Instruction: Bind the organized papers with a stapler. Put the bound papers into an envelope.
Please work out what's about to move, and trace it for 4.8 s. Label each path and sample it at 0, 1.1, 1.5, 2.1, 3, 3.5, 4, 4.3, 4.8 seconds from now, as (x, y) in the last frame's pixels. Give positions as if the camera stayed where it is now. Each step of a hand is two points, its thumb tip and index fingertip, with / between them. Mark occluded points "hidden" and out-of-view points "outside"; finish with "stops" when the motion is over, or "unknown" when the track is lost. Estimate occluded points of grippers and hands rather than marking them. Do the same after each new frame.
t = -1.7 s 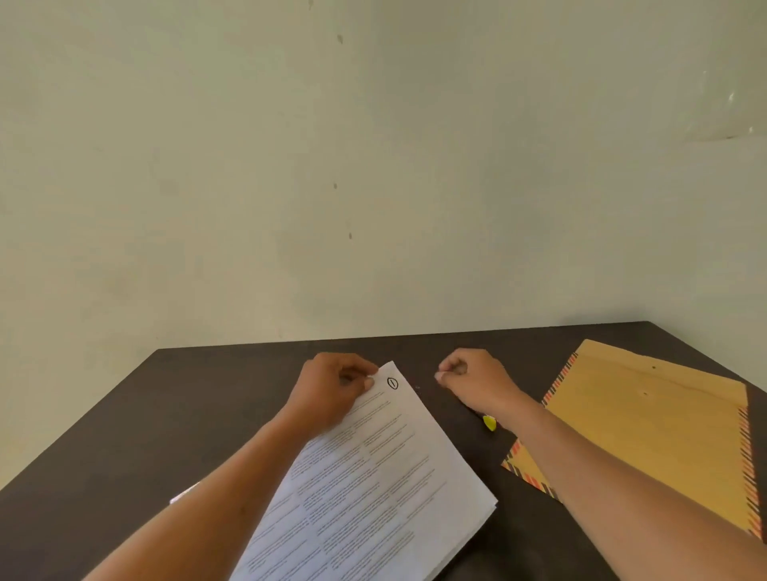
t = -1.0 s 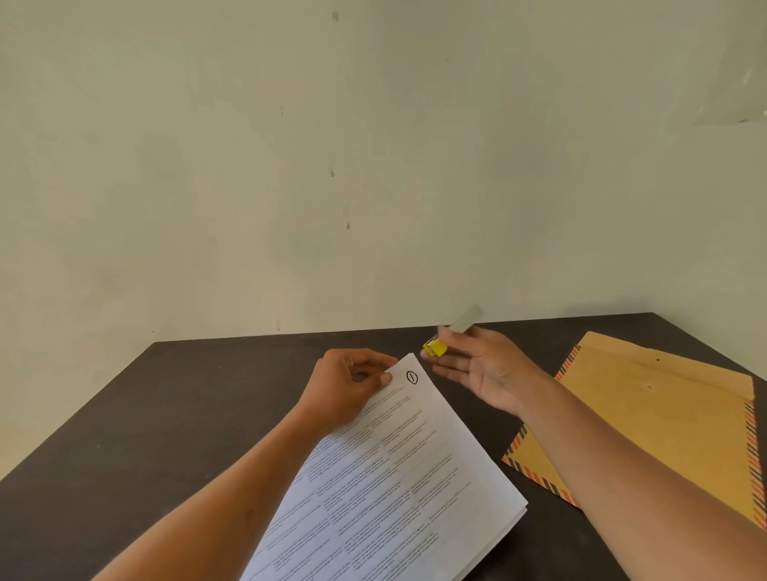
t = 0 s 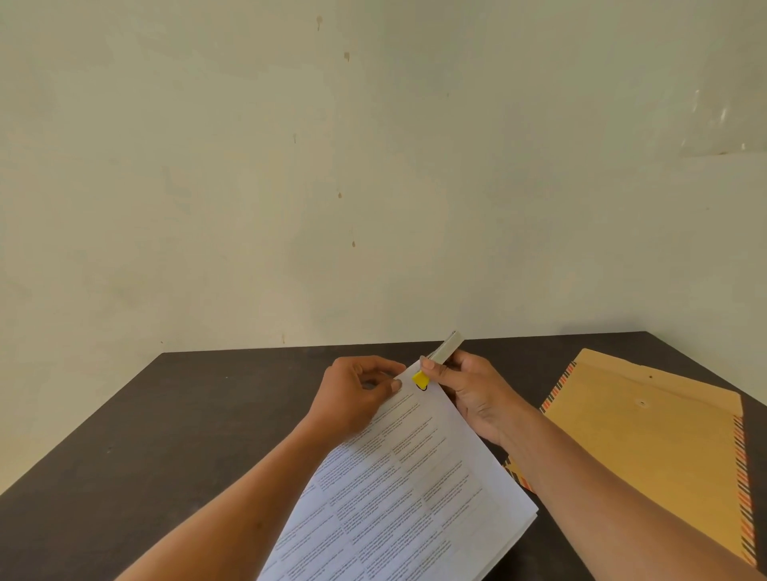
grey and yellow stapler: (437, 358) (469, 428) stops
stack of printed white papers: (389, 494) (354, 492) (393, 479) (364, 528) (376, 517) (376, 517) (376, 517) (376, 517) (366, 544)
brown envelope with striped edges: (638, 453) (638, 453) (638, 453) (638, 453) (681, 472) (659, 515) (588, 442) stops
left hand: (399, 380)/(406, 369) (345, 368)/(354, 364) (379, 403)/(385, 399) (343, 458)/(355, 461) (622, 518)/(595, 486) (587, 484)/(573, 450) (554, 480)/(545, 454) (481, 446)/(475, 422) (355, 485)/(332, 459)
right hand: (420, 363)/(418, 365) (420, 366)/(428, 390) (448, 371)/(434, 374) (446, 451)/(433, 452) (660, 482)/(657, 454) (645, 509)/(630, 480) (567, 457)/(576, 431) (512, 423)/(506, 424) (452, 474)/(452, 470)

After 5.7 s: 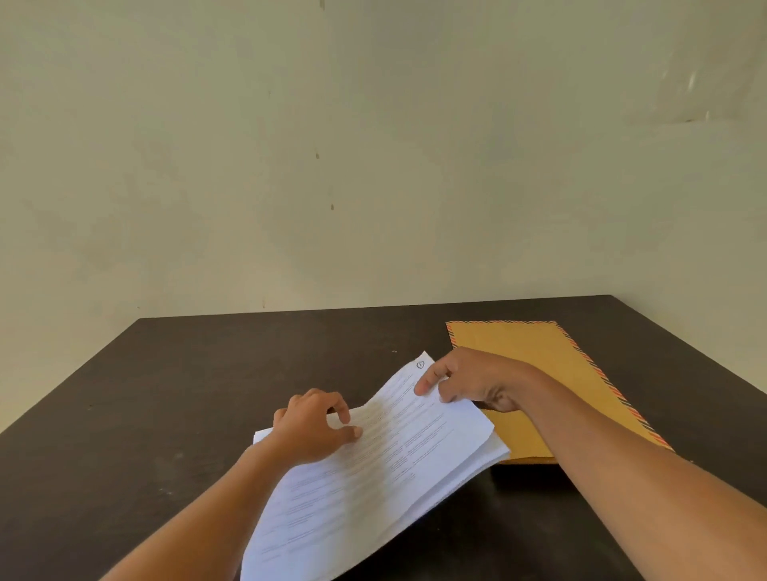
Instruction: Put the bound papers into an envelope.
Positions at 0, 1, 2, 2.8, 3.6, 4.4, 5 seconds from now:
stack of printed white papers: (366, 470) (700, 387) outside (762, 470) (700, 459) (676, 456) (637, 441)
brown envelope with striped edges: (539, 383) (539, 383) (520, 376) (506, 375) (502, 372) (499, 365) (524, 372)
left hand: (363, 425)/(347, 422) (503, 392)/(523, 389) (554, 453)/(569, 411) (578, 471)/(573, 403) (587, 488)/(574, 399) (532, 446)/(534, 437) (554, 437)/(565, 431)
right hand: (442, 397)/(416, 394) outside/(763, 378) outside outside outside (753, 502)/(734, 460) (675, 453)/(671, 433)

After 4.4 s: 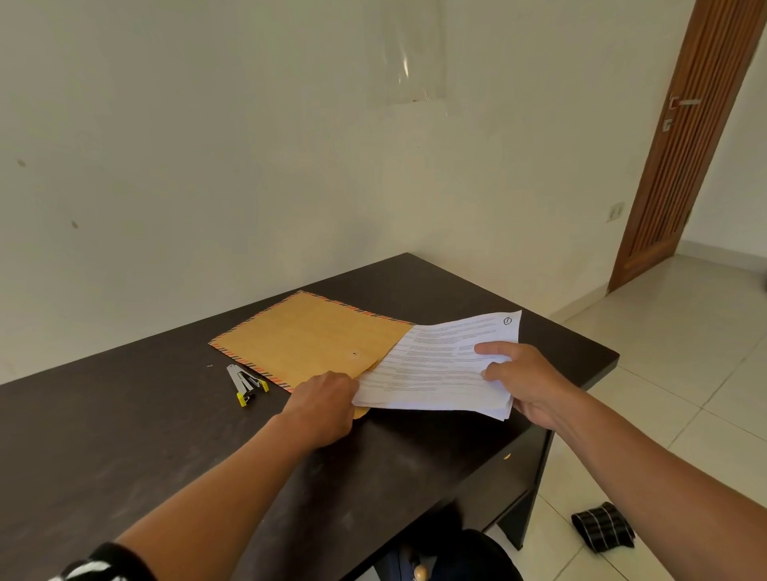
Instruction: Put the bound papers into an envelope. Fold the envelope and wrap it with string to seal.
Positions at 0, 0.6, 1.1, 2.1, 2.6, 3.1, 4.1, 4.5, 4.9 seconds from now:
stack of printed white papers: (425, 365) (394, 366) (378, 367) hidden hidden hidden hidden hidden hidden
brown envelope with striped edges: (312, 341) (327, 340) (322, 343) (326, 354) (369, 353) (416, 363) (382, 460) stops
left hand: (347, 403)/(352, 393) (353, 387)/(365, 378) (347, 388)/(366, 366) (336, 416)/(346, 400) (316, 400)/(313, 375) (343, 409)/(320, 401) (314, 409)/(311, 378) (313, 399)/(311, 391) (308, 402)/(303, 386)
right hand: (485, 376)/(473, 351) (435, 362)/(433, 348) (406, 358)/(404, 354) (425, 402)/(402, 374) (386, 392)/(402, 395) (357, 400)/(371, 370) (351, 374)/(340, 360) (356, 378)/(347, 362) (326, 382)/(321, 384)

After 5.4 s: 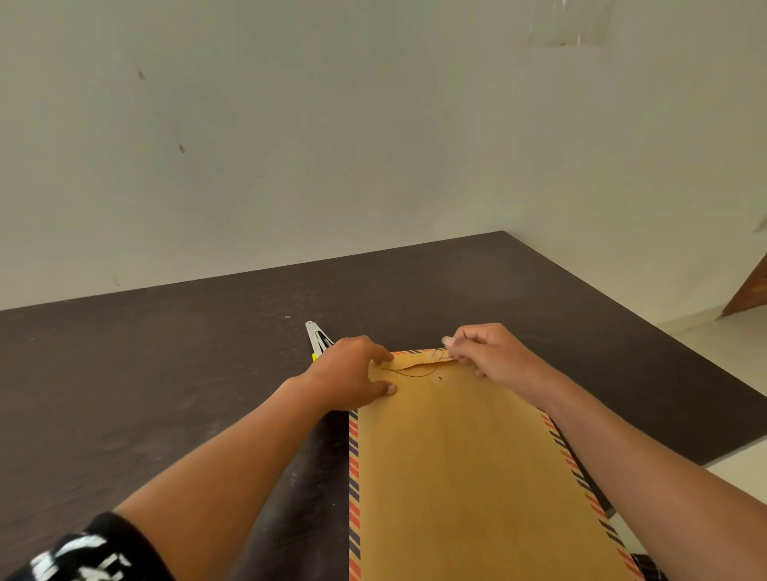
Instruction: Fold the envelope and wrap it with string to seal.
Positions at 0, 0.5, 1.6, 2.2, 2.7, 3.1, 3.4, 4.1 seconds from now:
left hand: (396, 384)/(392, 354) (420, 385)/(421, 354) (422, 385)/(417, 354) (419, 383)/(414, 361) (407, 388)/(402, 365) (408, 388)/(401, 369) (412, 386)/(404, 361) (416, 389)/(417, 359)
right hand: (444, 340)/(457, 364) (472, 348)/(495, 379) (481, 377)/(471, 382) (444, 391)/(432, 397) (422, 354)/(404, 357) (427, 343)/(412, 350) (425, 343)/(413, 350) (441, 365)/(448, 361)

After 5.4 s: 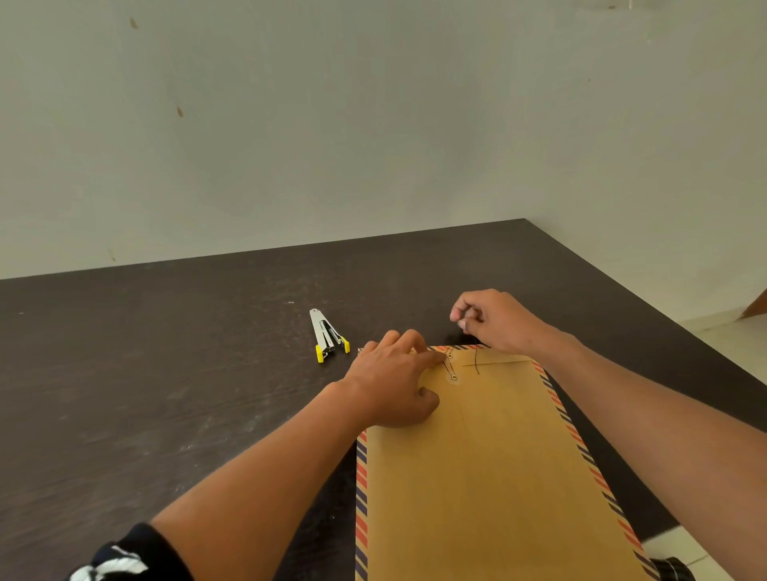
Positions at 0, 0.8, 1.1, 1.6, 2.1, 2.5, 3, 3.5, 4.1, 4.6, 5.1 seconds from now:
left hand: (436, 387)/(445, 345) (440, 386)/(446, 342) (442, 385)/(447, 343) (442, 387)/(443, 338) (440, 388)/(448, 342) (440, 387)/(448, 343) (428, 387)/(438, 348) (419, 388)/(411, 341) (425, 388)/(417, 344) (428, 384)/(446, 349) (433, 384)/(447, 348)
right hand: (465, 324)/(453, 323) (448, 324)/(439, 324) (484, 329)/(470, 334) (470, 315)/(453, 326) (450, 306)/(433, 307) (507, 337)/(490, 345) (472, 386)/(453, 391) (433, 354)/(414, 357) (441, 340)/(428, 335) (435, 342)/(434, 342) (449, 344)/(453, 342)

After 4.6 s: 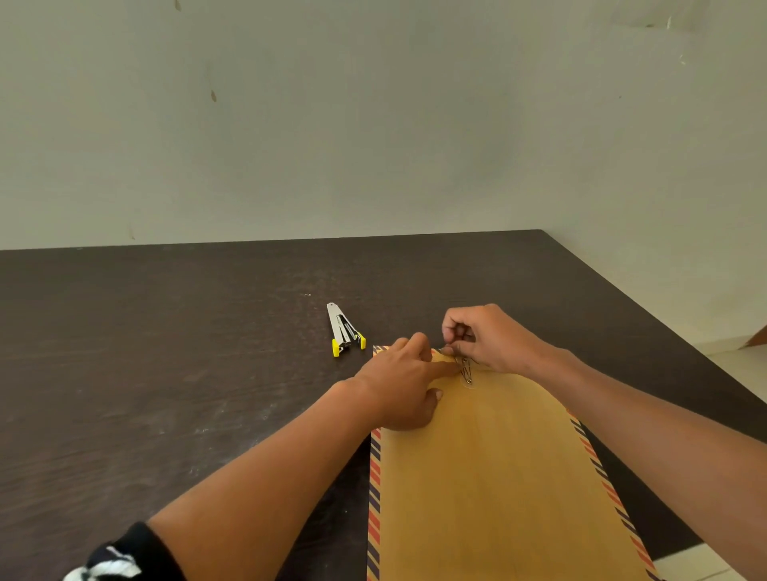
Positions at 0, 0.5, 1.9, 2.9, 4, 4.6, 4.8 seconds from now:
brown envelope with striped edges: (484, 468) (483, 469) (485, 469) (496, 498) (491, 397) (432, 302) (430, 283)
left hand: (444, 386)/(463, 353) (448, 386)/(463, 352) (443, 394)/(430, 347) (438, 400)/(430, 362) (484, 349)/(465, 391) (349, 324)/(387, 299) (321, 291)/(362, 285)
right hand: (452, 345)/(451, 345) (465, 348)/(470, 347) (467, 348)/(464, 342) (547, 414)/(557, 405) (606, 320)/(605, 304) (520, 228)/(534, 203) (542, 276)/(554, 259)

